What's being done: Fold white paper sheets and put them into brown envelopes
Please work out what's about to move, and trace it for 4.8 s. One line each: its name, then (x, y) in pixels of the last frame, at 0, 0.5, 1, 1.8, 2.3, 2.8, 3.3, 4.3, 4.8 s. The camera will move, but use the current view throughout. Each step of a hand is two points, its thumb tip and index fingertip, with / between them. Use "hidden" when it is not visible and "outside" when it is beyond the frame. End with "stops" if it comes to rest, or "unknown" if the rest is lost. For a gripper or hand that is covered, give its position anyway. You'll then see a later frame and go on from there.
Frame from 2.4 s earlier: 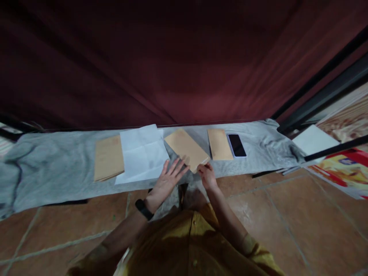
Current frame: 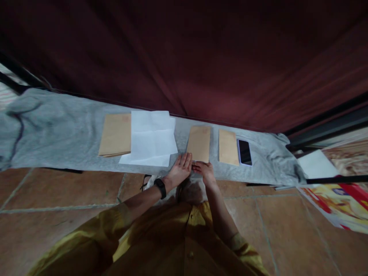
left hand: (186, 168)/(193, 160) (188, 166)/(192, 163) (191, 167)/(193, 165) (190, 168)/(192, 167) (187, 167)/(193, 164) (190, 172)/(196, 166) (194, 177)/(197, 166) stops

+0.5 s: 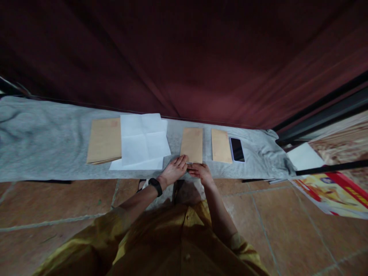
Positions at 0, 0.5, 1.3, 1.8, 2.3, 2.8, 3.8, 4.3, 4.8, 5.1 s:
left hand: (182, 168)/(186, 164) (185, 169)/(187, 166) (183, 169)/(186, 168) (180, 168)/(187, 165) (184, 173)/(189, 166) (188, 178)/(191, 167) (185, 176)/(190, 166) (186, 177)/(187, 165) (190, 178)/(194, 166) (186, 176)/(192, 166)
right hand: (192, 164)/(191, 166) (196, 166)/(196, 169) (198, 169)/(196, 165) (200, 166)/(197, 165) (199, 164)/(199, 165) (199, 164)/(199, 165) (186, 173)/(189, 163) (194, 173)/(196, 163) (195, 173)/(196, 164) (190, 172)/(191, 163)

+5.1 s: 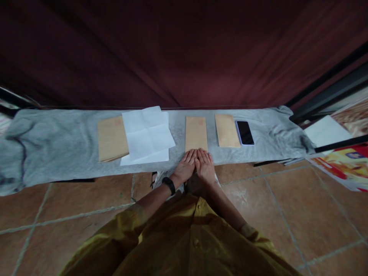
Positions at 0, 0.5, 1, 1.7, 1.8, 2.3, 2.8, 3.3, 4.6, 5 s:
left hand: (193, 165)/(198, 154) (194, 167)/(194, 153) (194, 165)/(191, 152) (195, 164)/(197, 152) (196, 165)/(196, 152) (193, 165)/(191, 152) (192, 165)/(192, 153) (197, 163)/(197, 152) (191, 163)/(192, 152) (194, 164)/(190, 152)
right hand: (196, 160)/(196, 151) (199, 160)/(200, 151) (202, 160)/(203, 151) (197, 160)/(198, 151) (199, 160)/(200, 151) (202, 159)/(203, 150) (194, 160)/(195, 151) (201, 160)/(201, 151) (194, 160)/(196, 150) (202, 160)/(204, 150)

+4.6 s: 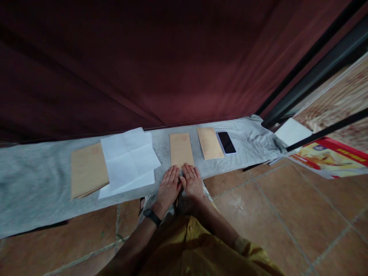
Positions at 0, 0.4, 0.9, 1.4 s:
right hand: (181, 178)/(183, 167) (189, 177)/(191, 166) stops

